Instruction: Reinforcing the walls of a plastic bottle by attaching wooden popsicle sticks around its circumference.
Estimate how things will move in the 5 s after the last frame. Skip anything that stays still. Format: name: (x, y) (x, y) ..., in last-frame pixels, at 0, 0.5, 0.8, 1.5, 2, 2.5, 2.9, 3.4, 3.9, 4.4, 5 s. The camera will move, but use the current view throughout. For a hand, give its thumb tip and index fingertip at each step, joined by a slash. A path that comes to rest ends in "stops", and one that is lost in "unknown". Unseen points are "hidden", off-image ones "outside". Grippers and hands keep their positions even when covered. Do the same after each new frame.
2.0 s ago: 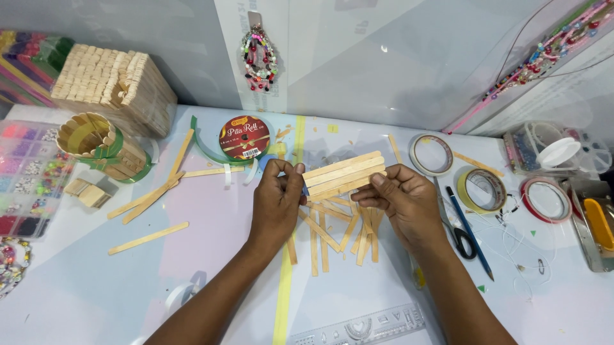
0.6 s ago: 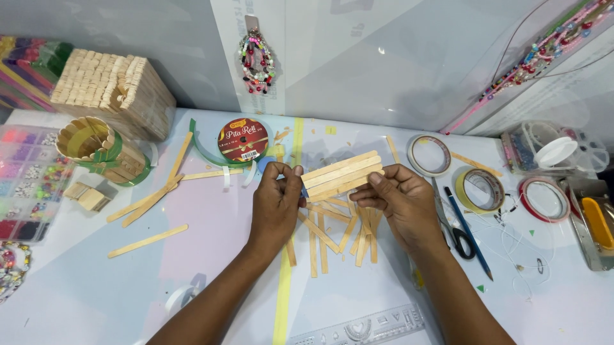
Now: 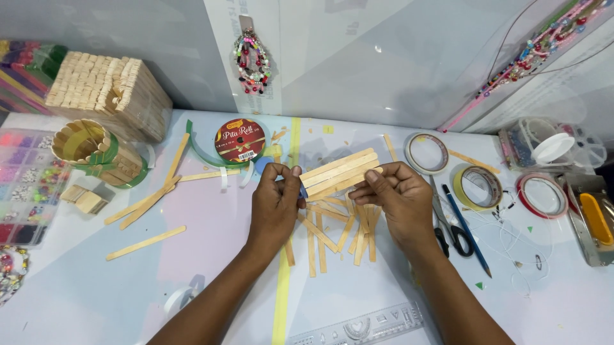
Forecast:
clear plastic bottle with attached popsicle sticks: (338, 172) (336, 172) (340, 174) (352, 179) (355, 178) (355, 178) (352, 184) (339, 212) (337, 225) (336, 234) (312, 189)
wooden popsicle stick: (344, 184) (344, 183) (347, 186) (361, 191) (367, 189) (367, 190) (361, 196) (352, 220) (348, 233) (349, 241) (326, 184)
left hand: (295, 167)/(298, 180) (294, 167)/(297, 179) (298, 169)/(299, 182) (303, 178)/(309, 185) (329, 196)/(316, 180) (328, 195)/(316, 179) (325, 195)/(321, 171) (339, 220)/(333, 175) (338, 215)/(341, 184) (343, 235)/(330, 232) (308, 185)/(304, 190)
right hand: (371, 173)/(370, 176) (368, 176)/(368, 171) (355, 189)/(357, 184) (351, 188)/(351, 190) (355, 185)/(356, 190) (354, 184)/(355, 188) (352, 194)/(353, 199) (338, 230)/(334, 225) (343, 242)/(336, 229) (340, 254)/(337, 247) (330, 247)/(327, 196)

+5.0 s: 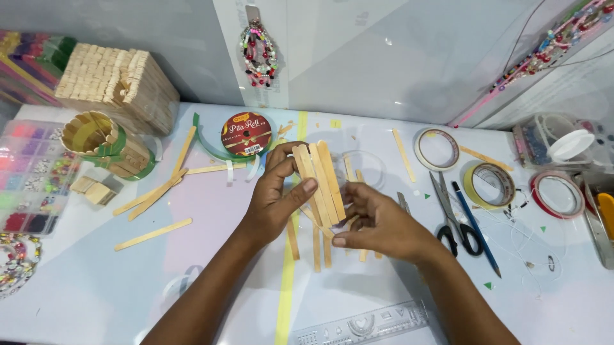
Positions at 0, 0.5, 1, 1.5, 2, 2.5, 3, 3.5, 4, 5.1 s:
clear plastic bottle with attached popsicle sticks: (318, 185) (314, 185) (311, 191) (312, 190) (325, 208) (323, 205) (329, 205) (332, 197) (328, 194) (320, 194)
wooden popsicle stick: (332, 180) (329, 182) (321, 188) (324, 188) (342, 209) (353, 197) (369, 209) (366, 212) (363, 214) (410, 222)
left hand: (314, 181)/(310, 186) (326, 200)/(320, 173) (325, 201)/(313, 191) (327, 202)/(316, 198) (344, 223)/(327, 214) (340, 218)/(325, 211) (344, 220)/(333, 212) (348, 216)/(335, 211) (345, 209)/(337, 207) (328, 205)/(326, 203)
right hand: (335, 244)/(334, 193) (334, 225)/(327, 205) (333, 231)/(328, 209) (349, 231)/(338, 199) (337, 198)/(331, 185) (359, 175)/(354, 183) (375, 203)/(366, 202) (351, 212)/(349, 202) (350, 204)/(350, 207) (411, 221)/(384, 211)

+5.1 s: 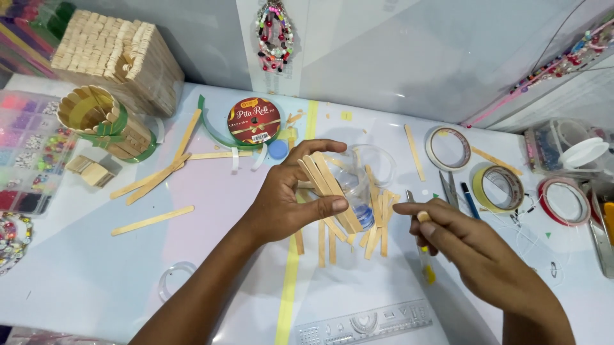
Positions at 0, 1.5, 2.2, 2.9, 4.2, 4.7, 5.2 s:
clear plastic bottle with attached popsicle sticks: (336, 190) (332, 190) (360, 171) (358, 171) (380, 168) (364, 152) (368, 149)
wooden popsicle stick: (423, 222) (395, 228) (389, 232) (381, 237) (387, 237) (415, 237) (434, 221)
left hand: (345, 202)/(341, 200) (345, 208)/(336, 205) (349, 198)/(329, 134) (361, 202)/(344, 143) (361, 209)/(374, 194) (352, 197)/(367, 188) (344, 189)/(359, 185)
right hand: (425, 222)/(395, 209) (353, 233)/(349, 224) (362, 218)/(348, 202) (356, 219)/(339, 204) (364, 217)/(349, 204) (409, 203)/(396, 213) (432, 180)/(404, 184)

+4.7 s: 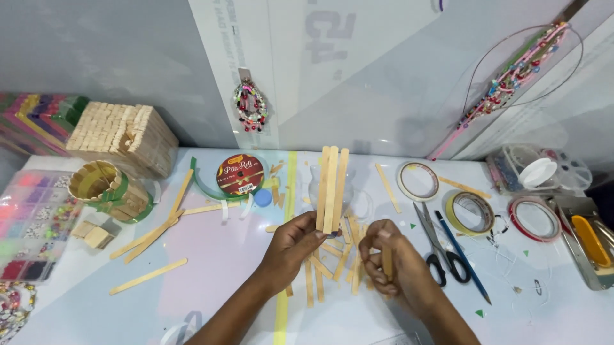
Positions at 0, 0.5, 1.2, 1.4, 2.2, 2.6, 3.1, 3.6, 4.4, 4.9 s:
wooden popsicle stick: (388, 263) (401, 246) (352, 193) (351, 193) (349, 190) stops
left hand: (325, 231)/(339, 222) (320, 225)/(334, 221) (316, 224)/(326, 224) (316, 224)/(326, 227) (318, 224)/(331, 228) (318, 224)/(330, 230) (317, 223)/(330, 227) (317, 224)/(334, 217) stops
right hand: (378, 232)/(369, 243) (392, 209)/(372, 215) (361, 162)/(363, 153) (360, 162)/(362, 153) (357, 161)/(358, 150) (356, 160)/(361, 151) stops

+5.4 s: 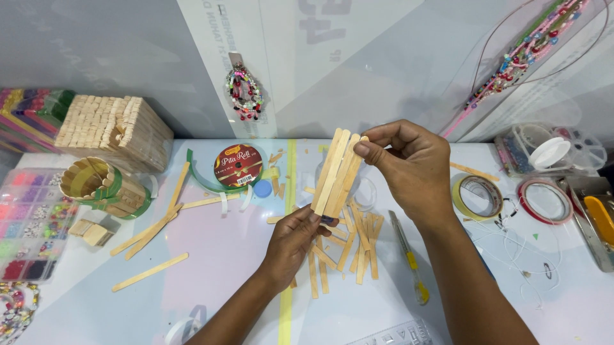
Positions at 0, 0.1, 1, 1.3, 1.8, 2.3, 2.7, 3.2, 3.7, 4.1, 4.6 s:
clear plastic bottle with attached popsicle sticks: (336, 175) (336, 175) (338, 175) (339, 175) (339, 175) (339, 177) (336, 207) (314, 236) stops
wooden popsicle stick: (349, 177) (349, 177) (351, 176) (350, 176) (351, 177) (351, 178) (350, 205) (328, 233) stops
left hand: (318, 215)/(333, 212) (317, 215)/(333, 211) (316, 215)/(333, 202) (316, 215)/(333, 204) (319, 217)/(338, 208) (320, 218)/(336, 218) (315, 223)/(307, 177) (323, 258)/(311, 242) stops
right hand: (356, 146)/(365, 139) (355, 146)/(363, 137) (345, 189)/(335, 147) (343, 187)/(333, 152) (344, 187)/(333, 153) (345, 189)/(335, 156) (346, 220)/(322, 178) (327, 245)/(296, 213) (327, 246)/(298, 217) (328, 251)/(301, 212) (323, 252)/(296, 216)

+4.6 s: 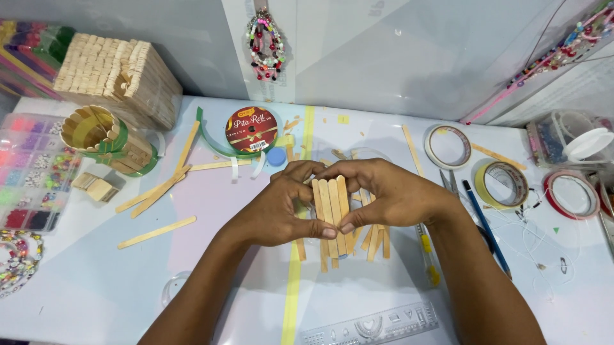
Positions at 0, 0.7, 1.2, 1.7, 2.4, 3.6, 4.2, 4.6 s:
clear plastic bottle with attached popsicle sticks: (333, 216) (331, 217) (331, 213) (329, 210) (326, 214) (304, 197) (314, 190) (313, 192)
wooden popsicle stick: (345, 214) (345, 216) (344, 212) (343, 207) (338, 214) (315, 195) (327, 188) (326, 190)
wooden popsicle stick: hidden hidden hidden hidden hidden (399, 189) (456, 200) (421, 155)
clear plastic ring: hidden hidden hidden hidden hidden (371, 171) (382, 206) (382, 206)
left hand: (339, 235)/(327, 219) (340, 237)/(331, 218) (336, 235)/(329, 214) (338, 230)/(328, 211) (330, 232)/(319, 220) (302, 215)/(313, 194) (320, 206)/(324, 185) (318, 209)/(323, 188)
right hand: (341, 230)/(315, 190) (349, 225)/(314, 190) (340, 225)/(306, 177) (336, 214)/(304, 171) (334, 208)/(318, 155) (403, 201)/(411, 212) (483, 202)/(480, 213) (438, 174)/(432, 173)

